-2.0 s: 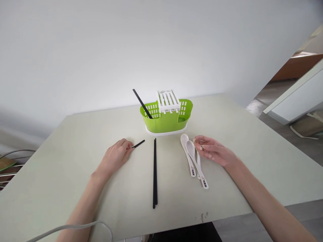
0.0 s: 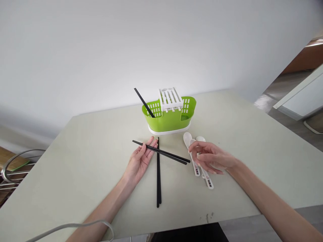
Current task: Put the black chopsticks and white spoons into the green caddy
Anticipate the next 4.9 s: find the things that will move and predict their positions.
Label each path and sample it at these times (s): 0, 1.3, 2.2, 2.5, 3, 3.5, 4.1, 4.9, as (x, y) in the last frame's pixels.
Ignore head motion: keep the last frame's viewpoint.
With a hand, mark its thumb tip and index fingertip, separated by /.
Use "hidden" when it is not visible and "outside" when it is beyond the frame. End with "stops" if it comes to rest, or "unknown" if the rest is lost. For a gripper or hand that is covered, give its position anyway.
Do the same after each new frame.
pair of black chopsticks: (161, 152) (166, 145) (168, 146) (166, 144) (123, 118) (115, 104) (137, 103) (142, 102)
left hand: (146, 144)/(149, 141) (150, 145)/(157, 145) (152, 146)/(160, 147) (149, 145)/(157, 145) (105, 124)/(112, 122) (103, 97)/(109, 103) (140, 98)/(137, 104) (147, 100)/(141, 106)
right hand: (198, 157)/(190, 154) (197, 141)/(194, 149) (199, 139)/(189, 143) (199, 139)/(194, 144) (202, 136)/(194, 137) (201, 138)/(194, 137) stops

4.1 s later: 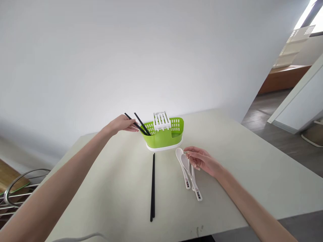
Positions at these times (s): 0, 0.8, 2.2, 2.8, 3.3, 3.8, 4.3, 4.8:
pair of black chopsticks: (153, 187) (153, 187) (140, 183) (154, 157) (159, 155) stops
left hand: (140, 121)/(138, 126) (146, 122)/(141, 127) (148, 172)/(148, 176) (156, 148)/(154, 149) (150, 147)/(151, 149) (151, 152)/(152, 154) stops
right hand: (189, 153)/(184, 152) (188, 152)/(183, 152) (190, 151)/(186, 151) (189, 152)/(186, 152) (185, 166)/(175, 165) (185, 168)/(176, 166) (182, 163)/(184, 170) (182, 162)/(182, 167)

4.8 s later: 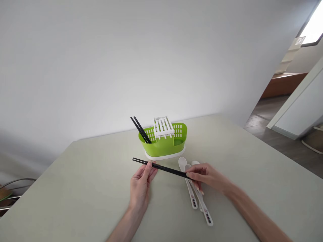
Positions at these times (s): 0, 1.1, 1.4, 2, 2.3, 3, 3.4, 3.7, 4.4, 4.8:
pair of black chopsticks: (163, 168) (160, 164) (150, 161) (111, 131) (124, 129) (138, 129) stops
left hand: (151, 163)/(152, 164) (147, 159)/(150, 165) (132, 154)/(136, 157) (93, 126)/(96, 128) (112, 119)/(113, 124) (139, 124)/(133, 131) (134, 122)/(135, 131) (131, 140)/(135, 148) (135, 146)/(137, 153) (136, 147)/(138, 154)
right hand: (188, 175)/(187, 180) (189, 173)/(190, 177) (190, 173)/(191, 179) (193, 168)/(188, 171) (192, 169)/(188, 172) (192, 170)/(188, 172) (196, 160)/(194, 165) (198, 153)/(199, 159) (197, 160)/(199, 159) (195, 161)/(199, 161)

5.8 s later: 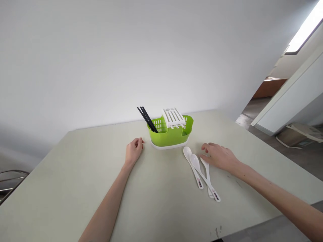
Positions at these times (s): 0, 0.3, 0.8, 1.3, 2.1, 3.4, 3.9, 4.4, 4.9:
white soup spoon: (204, 177) (204, 177) (205, 178) (206, 180) (207, 176) (152, 129) (148, 130) (151, 130) (151, 130)
right hand: (202, 154)/(203, 152) (193, 156)/(194, 152) (191, 160)/(193, 157) (193, 159)/(194, 159) (197, 153)/(195, 156) (156, 117)/(153, 120) (155, 128)/(153, 132) (152, 132)/(150, 133) (191, 157)/(191, 156)

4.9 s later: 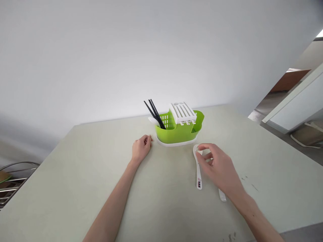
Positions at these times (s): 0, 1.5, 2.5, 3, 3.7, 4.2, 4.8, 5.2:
white soup spoon: (198, 167) (195, 172) (166, 124) (158, 125) (161, 127) stops
white soup spoon: (222, 194) (222, 194) (222, 194) (222, 194) (222, 194) (218, 180) (218, 176) (220, 174)
right hand: (198, 153)/(198, 152) (189, 151)/(190, 155) (167, 117)/(162, 115) (159, 126)/(156, 126) (213, 151)/(211, 150) (209, 164)/(214, 153) (211, 166)/(211, 157) (212, 166)/(212, 158)

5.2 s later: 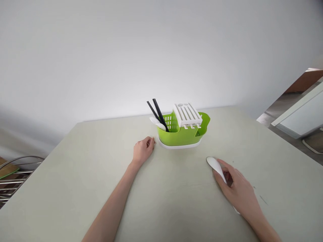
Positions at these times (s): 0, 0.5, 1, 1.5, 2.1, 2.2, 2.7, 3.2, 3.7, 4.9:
white soup spoon: (225, 181) (225, 179) (225, 178) (226, 181) (198, 181) (195, 176) (181, 148) (183, 122) (169, 129) (168, 136)
right hand: (216, 171)/(216, 162) (217, 171)/(217, 163) (218, 170)/(219, 163) (221, 168)/(220, 164) (198, 167)/(192, 171) (196, 163)/(188, 166) (183, 143)/(177, 145) (190, 122)/(185, 122) (173, 131)/(170, 128) (172, 139)/(169, 134)

